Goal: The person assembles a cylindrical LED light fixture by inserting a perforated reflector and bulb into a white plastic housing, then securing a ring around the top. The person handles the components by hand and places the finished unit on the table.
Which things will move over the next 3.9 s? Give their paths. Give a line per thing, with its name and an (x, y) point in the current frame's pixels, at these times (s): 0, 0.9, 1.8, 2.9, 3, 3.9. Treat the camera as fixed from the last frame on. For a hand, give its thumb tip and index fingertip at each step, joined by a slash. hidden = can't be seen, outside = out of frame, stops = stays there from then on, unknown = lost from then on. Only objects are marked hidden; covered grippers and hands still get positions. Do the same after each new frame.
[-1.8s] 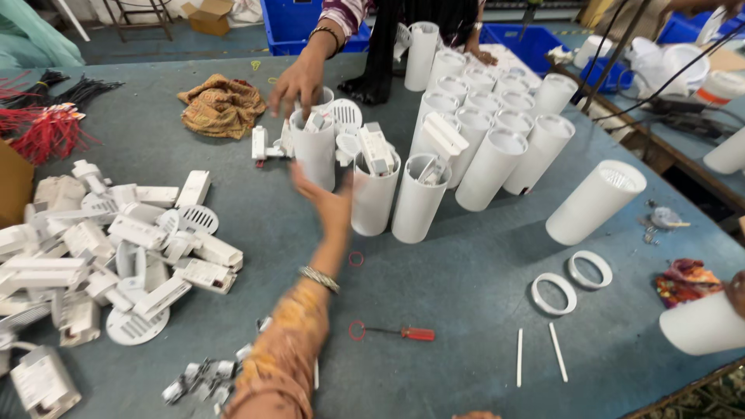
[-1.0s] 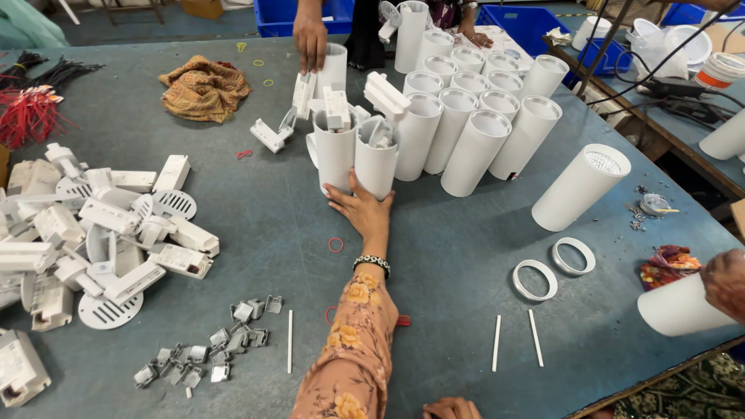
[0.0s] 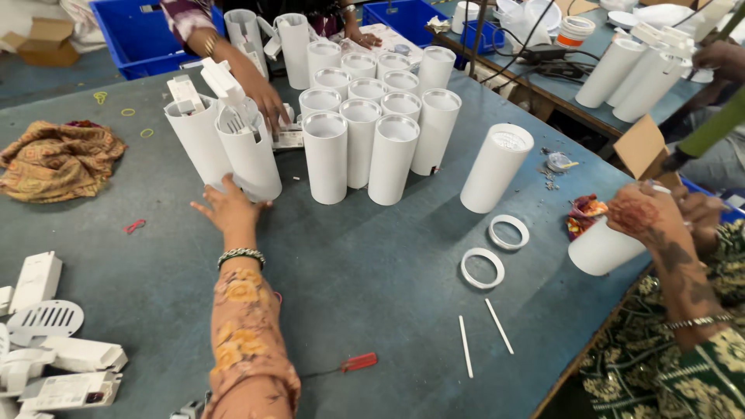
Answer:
white cylindrical LED housing with reflector: (496, 169) (450, 199) outside outside outside outside
white cylindrical housing with driver box: (200, 142) (199, 165) stops
white cylindrical housing with driver box: (250, 154) (232, 168) stops
white retaining ring: (511, 137) (458, 188) outside outside outside outside
left hand: (269, 204)/(224, 177) outside outside outside outside outside

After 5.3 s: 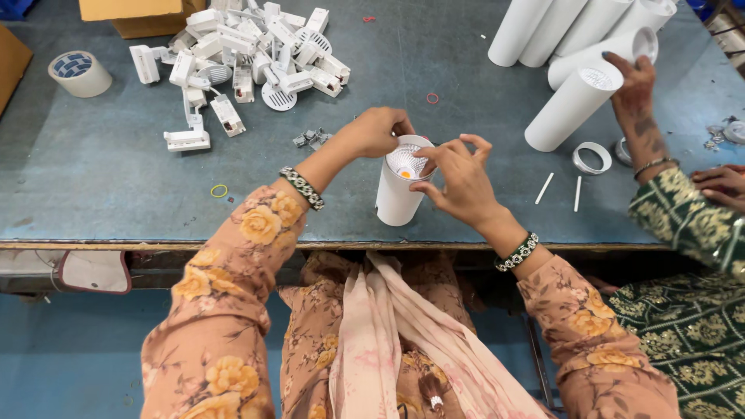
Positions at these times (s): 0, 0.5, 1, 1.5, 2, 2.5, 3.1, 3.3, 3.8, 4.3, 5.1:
white cylindrical LED housing with reflector: (403, 186) (403, 184) (408, 186) (420, 175) (423, 174) (421, 177) (410, 185) (409, 187) (407, 190) (407, 190) (410, 182)
white retaining ring: (410, 158) (409, 158) (416, 166) (427, 153) (425, 155) (424, 155) (424, 154) (421, 161) (419, 163) (420, 160) (415, 158)
left hand: (400, 142)/(406, 134) (399, 141)/(404, 131) (407, 178)/(438, 146) (429, 170)/(441, 130) (433, 165)/(427, 135) (416, 173)/(445, 144) (441, 169)/(414, 145) (423, 174)/(432, 161) (418, 177)/(425, 156) (433, 185)/(413, 143) (410, 142)/(411, 124)
right hand: (410, 188)/(417, 155) (415, 190)/(436, 141) (402, 208)/(428, 150) (404, 202)/(433, 147) (406, 203)/(435, 150) (404, 204)/(433, 151) (399, 204)/(427, 154) (398, 205)/(428, 151) (397, 207)/(427, 154) (396, 207)/(425, 154) (413, 195)/(440, 151)

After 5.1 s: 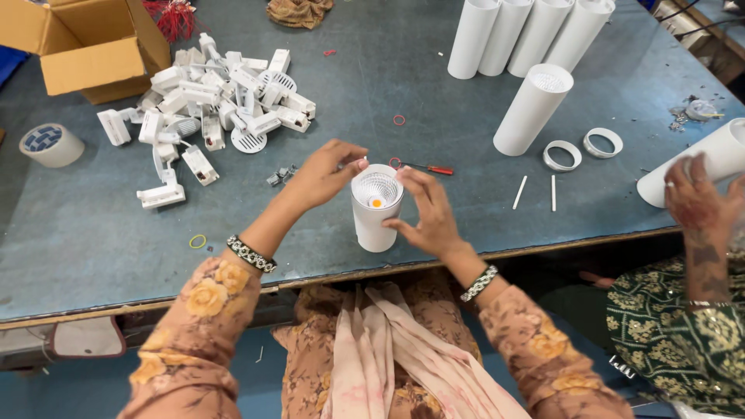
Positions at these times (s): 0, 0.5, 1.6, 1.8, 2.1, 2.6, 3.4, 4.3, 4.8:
left hand: (371, 172)/(370, 153) (369, 164)/(356, 169) (365, 169)/(356, 174) (365, 167)/(355, 174) (371, 170)/(363, 160) (381, 168)/(378, 160) (375, 178)/(385, 149) (376, 207)/(416, 180) (365, 204)/(400, 170)
right hand: (380, 224)/(399, 178) (385, 216)/(385, 202) (393, 217)/(399, 200) (391, 218)/(397, 204) (387, 221)/(399, 184) (373, 222)/(375, 206) (379, 220)/(404, 166) (380, 223)/(417, 153) (365, 229)/(383, 169)

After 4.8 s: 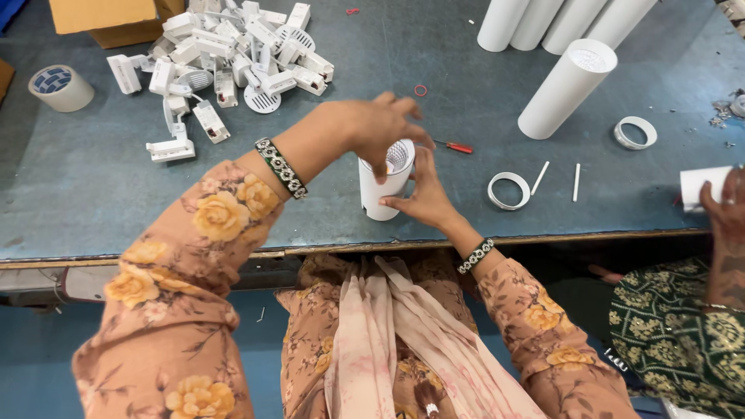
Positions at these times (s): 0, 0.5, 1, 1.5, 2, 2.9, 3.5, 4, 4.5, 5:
white retaining ring: (390, 154) (388, 155) (391, 157) (392, 157) (386, 151) (379, 156) (390, 119) (501, 217) (560, 186) (565, 185)
left hand: (382, 177)/(420, 145) (380, 174)/(410, 128) (395, 174)/(412, 139) (376, 185)/(417, 149) (409, 158)/(379, 131) (364, 180)/(414, 146) (409, 130)/(386, 96) (424, 153)/(414, 104) (365, 150)/(365, 140) (371, 164)/(383, 152)
right hand: (379, 203)/(403, 143) (380, 201)/(402, 146) (383, 201)/(406, 144) (383, 200)/(406, 145) (381, 199)/(401, 148) (370, 200)/(392, 145) (375, 199)/(405, 139) (512, 206)/(510, 201) (525, 190)/(544, 170) (376, 204)/(387, 170)

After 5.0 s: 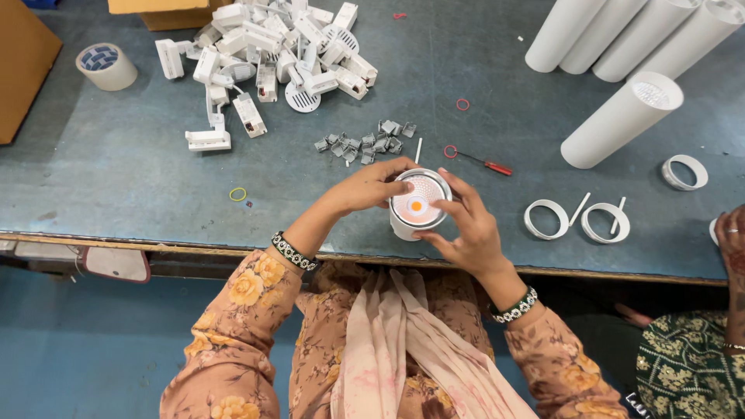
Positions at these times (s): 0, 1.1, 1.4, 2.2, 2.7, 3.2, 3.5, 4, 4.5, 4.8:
white cylindrical LED housing with reflector: (417, 206) (423, 201) (425, 201) (439, 208) (439, 208) (439, 198) (429, 192) (429, 200) stops
white retaining ring: (546, 219) (546, 219) (546, 219) (554, 234) (534, 197) (487, 156) (457, 175) (443, 181) stops
left hand: (410, 188)/(422, 175) (424, 176)/(431, 174) (432, 176)/(434, 175) (408, 230)/(405, 190) (403, 252)/(386, 205) (446, 237)/(443, 201) (435, 218)/(442, 203) (432, 239)/(393, 171) (440, 244)/(410, 171) (444, 232)/(418, 171)
right hand: (413, 232)/(430, 200) (419, 220)/(437, 196) (421, 220)/(437, 203) (536, 240)/(560, 215) (522, 215)/(538, 175) (478, 182)/(492, 125) (454, 203)/(460, 139) (438, 214)/(432, 152) (429, 214)/(431, 154) (442, 218)/(423, 154)

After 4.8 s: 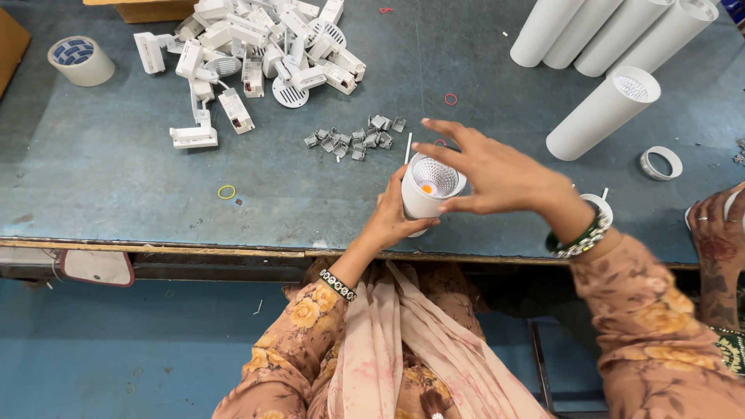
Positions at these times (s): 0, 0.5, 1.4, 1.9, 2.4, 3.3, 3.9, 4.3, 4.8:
white cylindrical LED housing with reflector: (428, 191) (430, 191) (425, 191) (427, 193) (425, 193) (420, 192) (419, 192) (421, 187) (405, 203)
white retaining ring: (436, 176) (436, 174) (431, 173) (438, 171) (437, 171) (428, 172) (428, 170) (430, 166) (417, 180)
left hand: (438, 222)/(411, 162) (438, 223)/(412, 162) (439, 223)/(411, 161) (440, 222)/(416, 165) (417, 159)/(409, 153) (409, 150)/(396, 157) (408, 151)/(396, 154) (408, 149)/(398, 153) (398, 171)/(393, 166)
right hand: (436, 207)/(417, 144) (436, 205)/(418, 148) (420, 190)/(422, 143) (410, 176)/(441, 147) (442, 206)/(450, 179) (440, 203)/(443, 186) (443, 198)/(446, 176) (444, 196)/(448, 175) (433, 204)/(437, 181)

